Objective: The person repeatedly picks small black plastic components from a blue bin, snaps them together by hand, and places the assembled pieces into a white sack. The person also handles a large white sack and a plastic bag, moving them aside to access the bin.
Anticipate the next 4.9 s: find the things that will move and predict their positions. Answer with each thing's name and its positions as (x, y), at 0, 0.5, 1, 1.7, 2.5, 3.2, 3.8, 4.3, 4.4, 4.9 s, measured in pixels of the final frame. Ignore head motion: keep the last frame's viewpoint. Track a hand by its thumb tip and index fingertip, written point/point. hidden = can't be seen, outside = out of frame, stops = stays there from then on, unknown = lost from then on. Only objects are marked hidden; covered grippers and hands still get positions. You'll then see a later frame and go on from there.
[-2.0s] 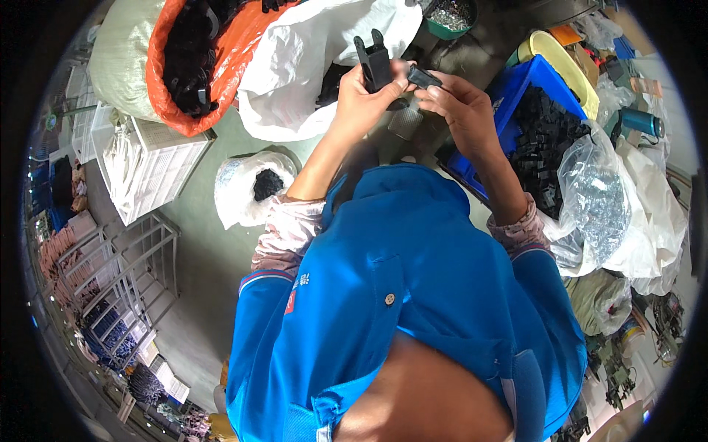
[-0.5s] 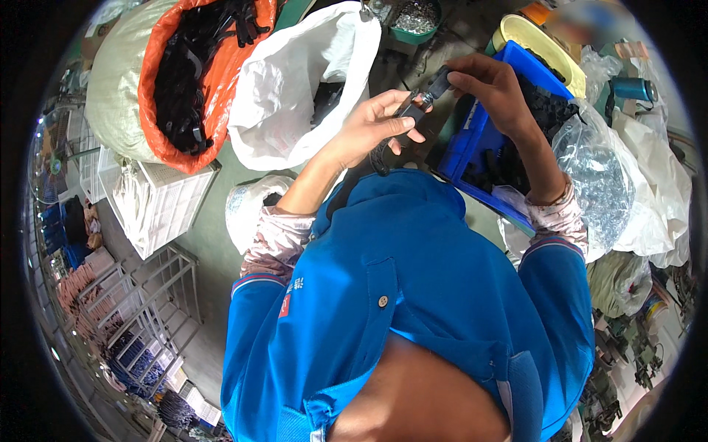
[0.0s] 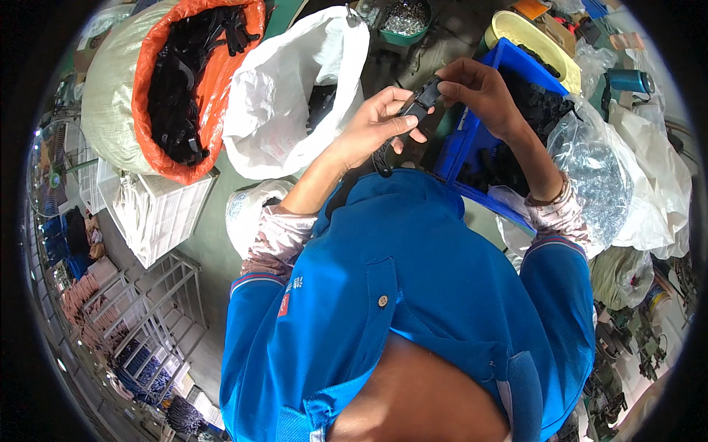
black curved plastic handle: (407, 117) (415, 99) (417, 106) (424, 68) (349, 69) (339, 41) (350, 21) (336, 21) (342, 18) hidden
small black plastic block: (430, 91) (440, 86) (426, 97) (431, 60) (361, 61) hidden hidden hidden hidden hidden
short black plastic end piece: hidden hidden hidden (544, 40) (396, 53) (387, 37) (389, 21) (373, 19) (379, 15) hidden
left hand: (415, 120)/(421, 103) (432, 106)/(419, 102) (422, 105)/(408, 110) (424, 76)/(411, 81) (357, 82)/(337, 82) (333, 55)/(346, 27) (342, 33)/(351, 15) (331, 34)/(330, 21) (333, 33)/(333, 18) (226, 47)/(225, 42)
right hand: (441, 88)/(437, 78) (458, 95)/(451, 85) (532, 66)/(538, 65) (545, 45)/(537, 33) (405, 61)/(399, 43) (375, 49)/(377, 31) (376, 30)/(381, 18) (419, 41)/(414, 26) (426, 49)/(422, 32) (438, 34)/(436, 24)

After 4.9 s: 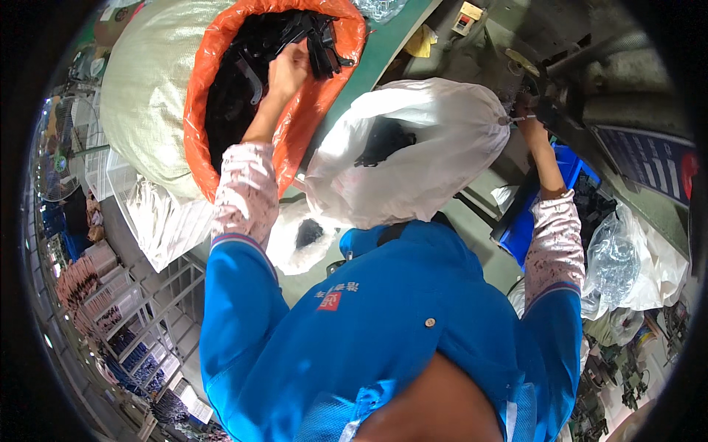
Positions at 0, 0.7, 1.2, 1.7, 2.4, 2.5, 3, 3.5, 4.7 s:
black curved plastic handle: hidden hidden hidden (354, 126) (523, 211) (522, 211) (523, 198) (528, 200) (508, 188)
small black plastic block: hidden hidden hidden hidden (537, 219) (536, 217) (540, 205) (545, 205) (545, 187)
small metal spring: hidden hidden hidden hidden hidden hidden (561, 209) (553, 208) (535, 186)
left hand: (303, 60)/(303, 54) (312, 71)/(330, 57) (227, 52)/(225, 52) (328, 97)/(339, 97) (539, 210)/(539, 203) (540, 207)/(540, 200) (538, 217)/(540, 200) (540, 214)/(543, 199) (527, 192)/(518, 172)
right hand: (518, 103)/(518, 92) (528, 122)/(525, 116) (496, 107)/(491, 104) (534, 224)/(537, 216) (544, 232)/(550, 223) (553, 210)/(552, 205) (562, 214)/(563, 205) (555, 216)/(554, 206) (556, 193)/(548, 178)

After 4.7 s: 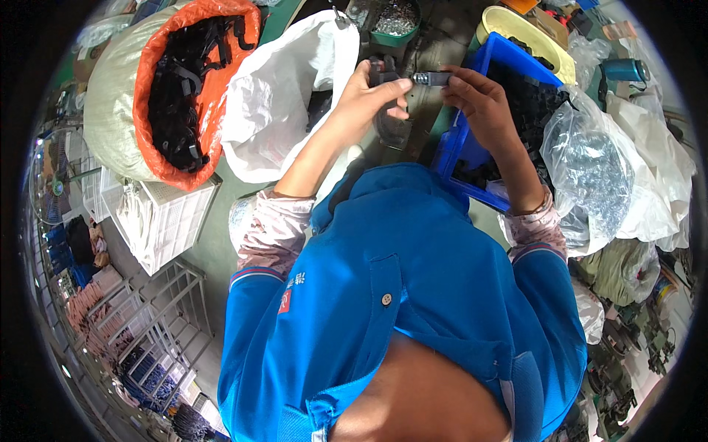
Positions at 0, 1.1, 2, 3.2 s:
black curved plastic handle: (384, 88) (410, 122) (411, 99) (353, 67)
small black plastic block: (438, 78) (432, 95) (420, 90) (364, 60)
left hand: (404, 84)/(394, 72) (423, 119)/(425, 104) (422, 99)/(402, 110) (359, 83)/(340, 86)
right hand: (454, 80)/(441, 70) (445, 92)/(439, 83) (536, 36)/(539, 37) (405, 59)/(398, 41)

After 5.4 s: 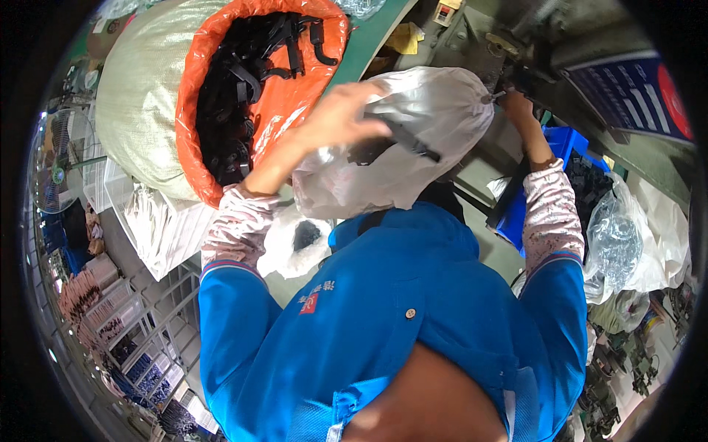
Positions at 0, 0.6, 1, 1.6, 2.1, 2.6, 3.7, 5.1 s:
black curved plastic handle: hidden hidden (225, 115) (402, 161) (488, 184) (495, 194) (519, 195) (505, 170)
small black plastic block: hidden hidden hidden hidden hidden hidden (538, 212) (536, 180)
left hand: (384, 129)/(386, 94) (258, 93)/(262, 85) (218, 134)/(216, 131) (409, 177)/(406, 150) (499, 195)/(495, 188) (506, 209)/(503, 202) (535, 206)/(535, 197) (525, 189)/(522, 180)
right hand: (498, 89)/(504, 79) (510, 78)/(509, 69) (506, 93)/(498, 85) (491, 117)/(491, 112) (536, 198)/(534, 192) (527, 209)/(527, 198) (567, 234)/(565, 218) (517, 196)/(547, 170)

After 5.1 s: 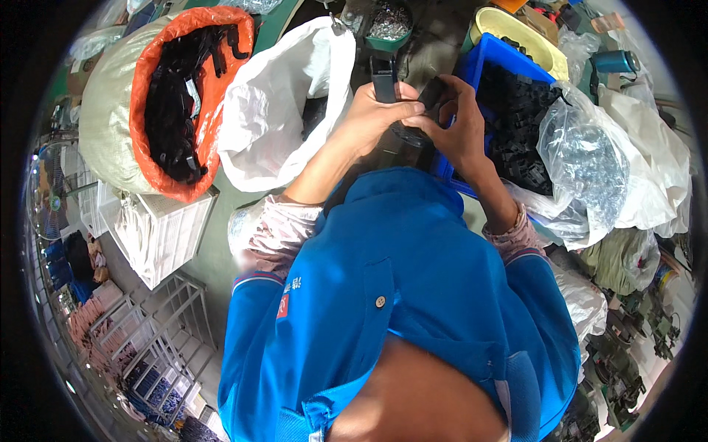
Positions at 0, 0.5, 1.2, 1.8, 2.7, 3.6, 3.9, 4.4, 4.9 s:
black curved plastic handle: (385, 91) (388, 97) (400, 113) (411, 124) (422, 109) (393, 86) (386, 68) (346, 74) (320, 40)
small black plastic block: (431, 93) (438, 99) (461, 81) (443, 92) (440, 101) (398, 76) (398, 63) hidden hidden
short black plastic end piece: hidden hidden hidden hidden hidden (508, 27) (467, 38) (382, 58) (356, 31)
left hand: (416, 104)/(415, 98) (418, 104)/(414, 95) (404, 109)/(406, 93) (416, 130)/(424, 109) (432, 116)/(418, 110) (399, 91)/(384, 100) (393, 82)/(376, 87) (351, 86)/(332, 87) (319, 55)/(327, 26)
right hand: (413, 116)/(442, 79) (451, 104)/(443, 94) (478, 80)/(468, 69) (456, 88)/(449, 82) (455, 108)/(444, 97) (515, 20)/(512, 19) (486, 43)/(474, 30) (388, 64)/(382, 49) (355, 42)/(353, 25)

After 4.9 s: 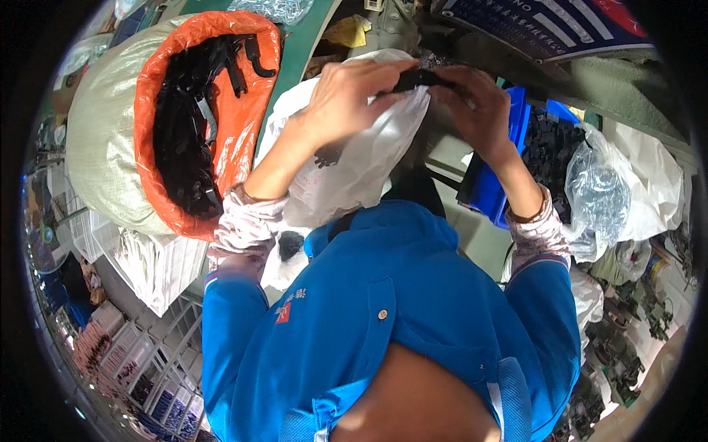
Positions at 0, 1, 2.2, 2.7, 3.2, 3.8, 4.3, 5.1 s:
black curved plastic handle: (400, 83) (412, 69) (402, 69) (387, 80) hidden hidden hidden hidden
short black plastic end piece: (439, 80) (451, 70) (441, 70) (429, 76) hidden hidden hidden hidden
clear plastic bag of metal springs: (597, 199) (597, 199) (597, 199) (597, 199) (597, 199) (597, 199) (597, 199) (611, 213)
left hand: (397, 99)/(412, 69) (411, 83)/(424, 53) (389, 87)/(388, 72) (373, 100)/(373, 84) (335, 157)/(338, 138) (356, 160)/(361, 148) (407, 163)/(413, 156) (591, 175)/(589, 163)
right hand: (437, 91)/(437, 72) (448, 77)/(447, 66) (441, 61)/(445, 52) (440, 42)/(443, 35) (442, 40)/(442, 35) (437, 53)/(431, 52) (409, 66)/(408, 64) (583, 204)/(606, 180)

